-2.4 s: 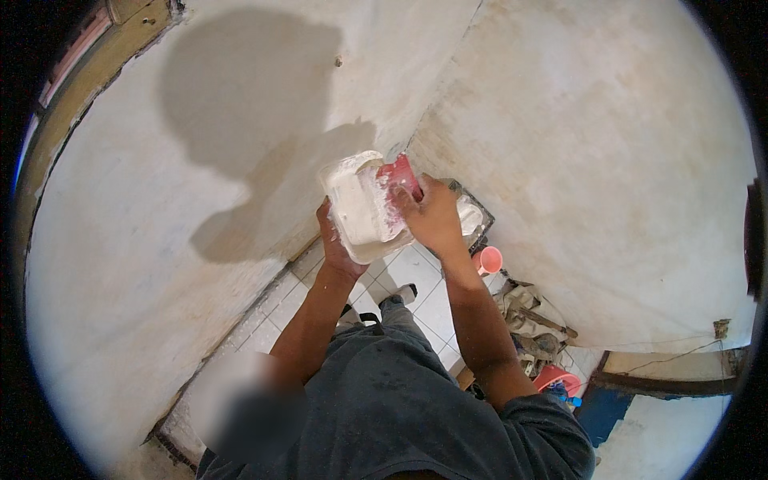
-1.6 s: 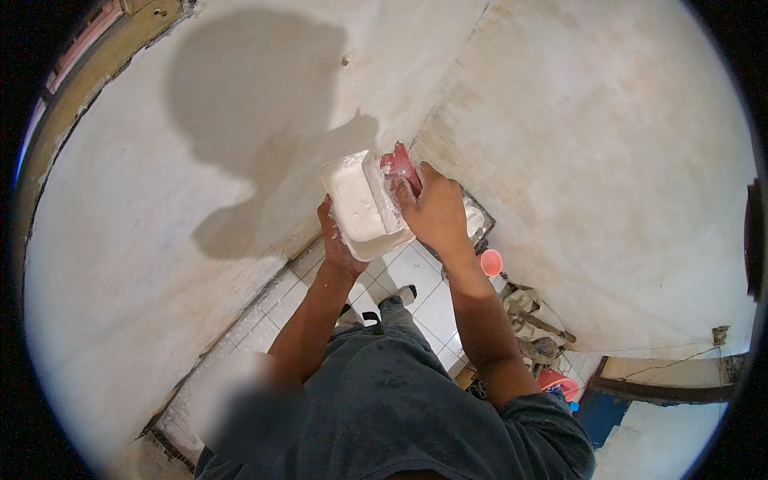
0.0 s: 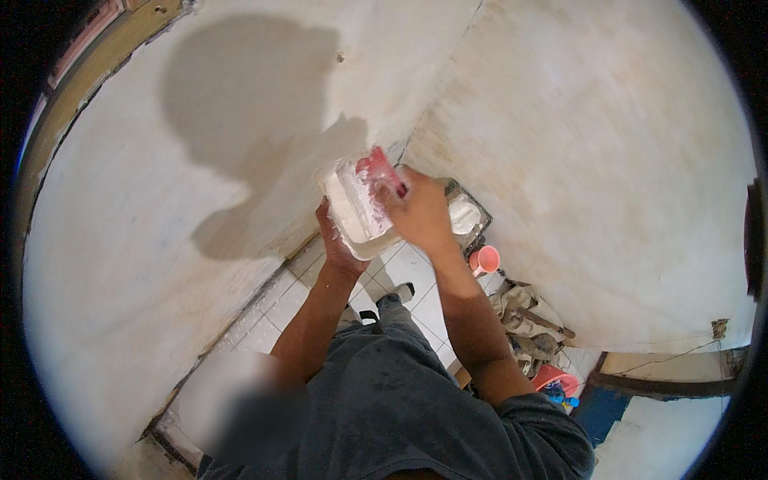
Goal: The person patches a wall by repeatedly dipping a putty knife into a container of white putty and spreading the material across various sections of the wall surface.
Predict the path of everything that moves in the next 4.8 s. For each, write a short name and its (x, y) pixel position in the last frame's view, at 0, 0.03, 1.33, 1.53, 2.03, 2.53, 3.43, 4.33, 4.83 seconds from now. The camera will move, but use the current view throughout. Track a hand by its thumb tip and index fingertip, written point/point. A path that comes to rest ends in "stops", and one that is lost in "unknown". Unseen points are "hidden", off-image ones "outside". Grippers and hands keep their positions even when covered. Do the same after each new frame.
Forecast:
white plastic putty container: (359, 210) (358, 210) (371, 203) (372, 203) (371, 207) (370, 201) (363, 194) (410, 157) (388, 130)
red putty knife: (374, 188) (375, 187) (380, 188) (377, 188) (389, 186) (379, 186) (409, 158) (416, 129) (404, 101)
left hand: (324, 197)/(359, 175) (323, 197)/(359, 175) (343, 186)/(380, 169) (345, 187)/(377, 169) (332, 190)/(374, 170) (337, 185)/(378, 167) (324, 185)/(356, 166) (380, 139)/(405, 129) (363, 127)/(383, 110)
right hand: (383, 190)/(396, 182) (386, 189)/(399, 181) (389, 187)/(401, 183) (385, 188)/(398, 182) (397, 182)/(409, 181) (391, 185)/(402, 183) (416, 161)/(429, 166) (425, 127)/(432, 129) (414, 113)/(420, 108)

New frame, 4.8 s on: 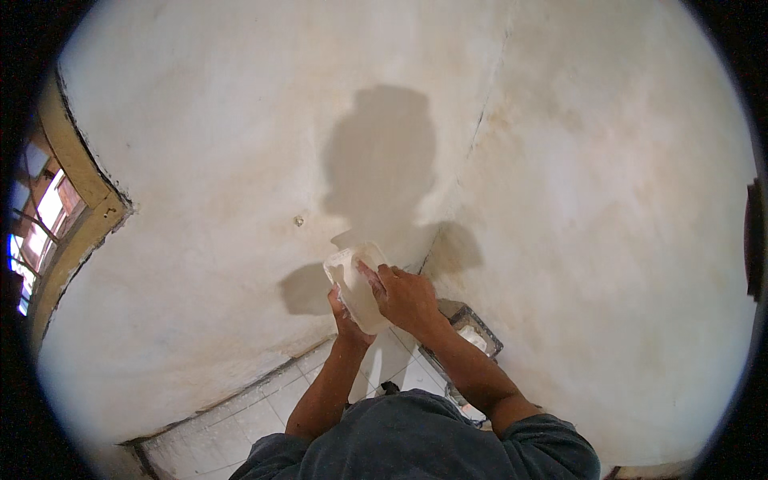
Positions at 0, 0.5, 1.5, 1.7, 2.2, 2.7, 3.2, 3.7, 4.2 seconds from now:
white plastic putty container: (359, 288) (360, 291) (313, 319) (310, 324) (297, 326) (289, 330) (290, 335) (293, 342) (290, 345)
red putty knife: (366, 268) (411, 256) (407, 203) (430, 188) (432, 163) (407, 220) (460, 71) (399, 252) (450, 65)
left hand: (332, 285)/(358, 264) (321, 293)/(344, 269) (278, 306)/(307, 292) (277, 312)/(305, 300) (269, 310)/(296, 303) (262, 317)/(288, 311) (261, 324)/(287, 319) (264, 331)/(292, 324) (259, 333)/(288, 327)
right hand: (374, 282)/(385, 274) (423, 251)/(417, 253) (405, 215)/(402, 210) (431, 191)/(430, 189) (415, 187)/(423, 171) (416, 223)/(414, 219) (448, 92)/(445, 93) (398, 246)/(398, 243) (438, 88)/(448, 84)

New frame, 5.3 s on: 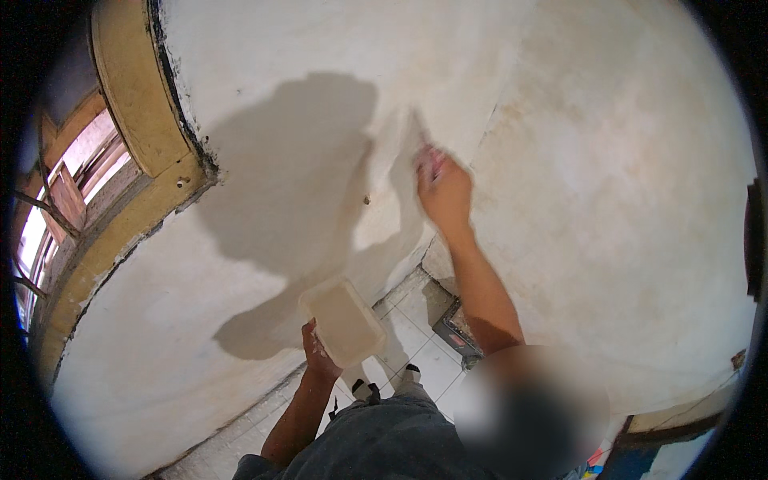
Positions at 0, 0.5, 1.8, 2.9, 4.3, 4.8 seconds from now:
white plastic putty container: (343, 322) (356, 315) (376, 304) (391, 275) (401, 281) (402, 283)
red putty knife: (424, 151) (415, 184) (388, 281) (426, 250) (451, 136) (423, 150)
left hand: (312, 319)/(336, 308) (324, 312)/(348, 301) (345, 301)/(361, 293) (362, 274)/(378, 267) (378, 287)/(381, 270) (379, 294)/(380, 278)
right hand: (423, 158)/(426, 160) (414, 188)/(421, 182) (397, 281)/(408, 275) (436, 244)/(429, 241) (459, 130)/(459, 131) (429, 135)/(429, 134)

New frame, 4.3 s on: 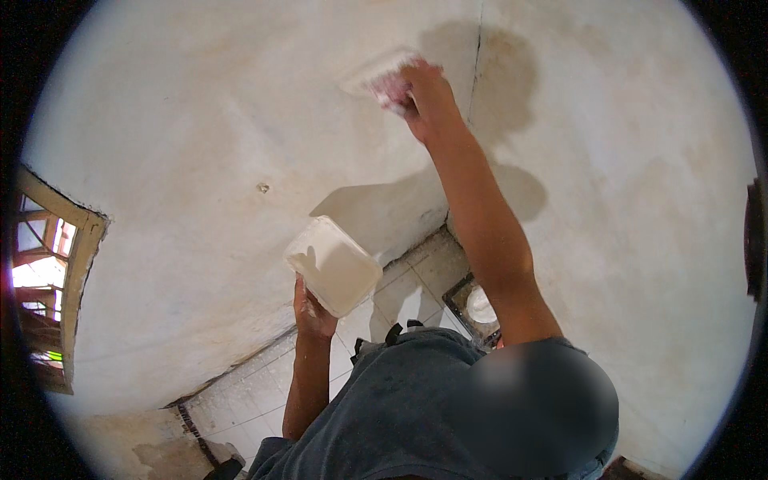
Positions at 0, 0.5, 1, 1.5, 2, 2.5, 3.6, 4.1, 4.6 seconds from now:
white plastic putty container: (334, 266) (335, 269) (331, 270) (333, 278) (318, 302) (337, 312) (348, 294) (350, 283) (351, 282)
red putty knife: (386, 84) (362, 107) (407, 34) (383, 109) outside outside (287, 101) (347, 163) (343, 156)
left hand: (299, 273)/(315, 251) (297, 280)/(314, 259) (297, 280)/(314, 259) (300, 285)/(314, 263) (284, 311)/(300, 288) (303, 318)/(322, 299) (316, 313)/(331, 289) (316, 309)/(329, 284) (316, 306)/(330, 281)
right hand: (398, 75)/(400, 75) (367, 87)/(369, 85) (387, 45)/(398, 36) (395, 121)/(392, 101) outside outside (288, 89)/(298, 85) (339, 152)/(351, 155) (344, 159)/(340, 146)

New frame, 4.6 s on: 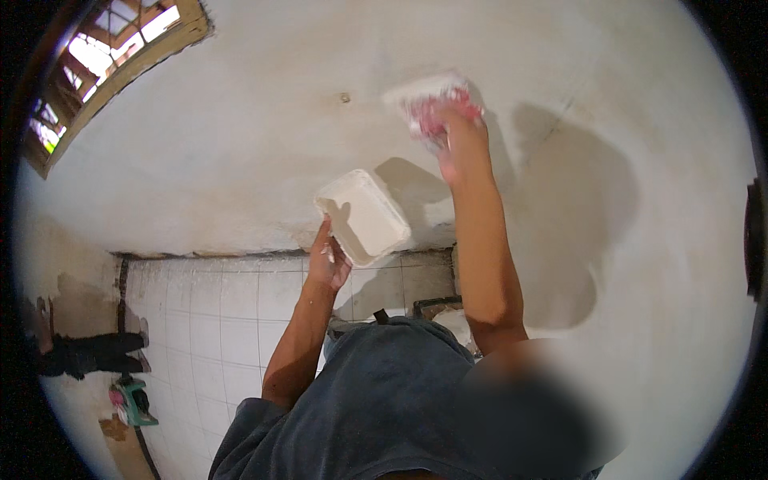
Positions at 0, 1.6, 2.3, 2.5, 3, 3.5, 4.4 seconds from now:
white plastic putty container: (362, 218) (353, 229) (362, 229) (360, 229) (361, 230) (362, 232) (368, 234)
red putty knife: (433, 107) (396, 56) outside (440, 42) (428, 156) (378, 223) (394, 214)
right hand: (434, 108)/(435, 100) (413, 48)/(411, 50) (456, 22)/outside outside (423, 170)/(426, 157) (387, 214)/(397, 209) (404, 201)/(398, 198)

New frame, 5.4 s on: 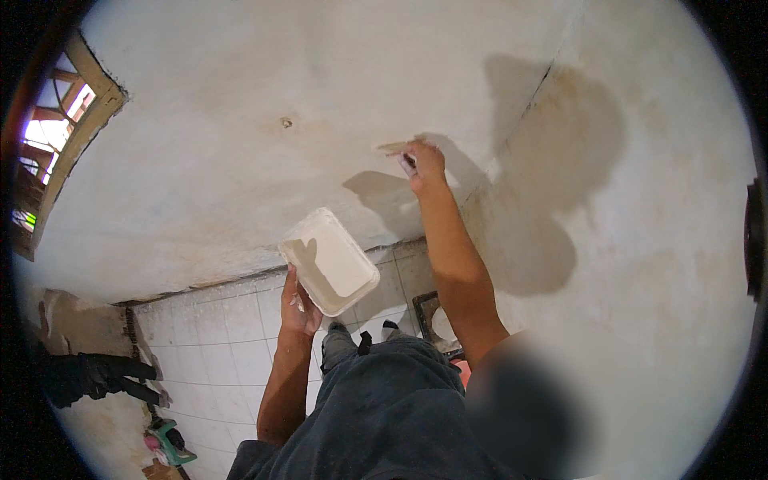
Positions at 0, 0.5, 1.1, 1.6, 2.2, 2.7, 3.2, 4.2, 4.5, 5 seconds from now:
white plastic putty container: (329, 262) (320, 270) (320, 269) (316, 271) (319, 268) (321, 265) (335, 263) (348, 258) (348, 260) (325, 272)
red putty knife: (402, 154) (403, 189) (410, 153) (425, 120) (411, 178) (468, 67) (403, 164) (354, 244) (354, 243) (367, 239)
left hand: (291, 264)/(312, 250) (285, 275)/(303, 260) (284, 274)/(301, 257) (282, 277)/(299, 261) (284, 274)/(302, 256) (286, 269)/(306, 253) (297, 266)/(318, 248) (319, 252)/(336, 247) (315, 255)/(330, 249) (287, 272)/(307, 257)
right hand: (409, 149)/(411, 142) (406, 188)/(408, 183) (416, 154)/(424, 142) (428, 123)/(435, 113) (404, 178)/(416, 169) (451, 79)/(471, 73) (402, 174)/(415, 158) (360, 242)/(368, 226) (362, 237)/(363, 228) (378, 232)/(379, 221)

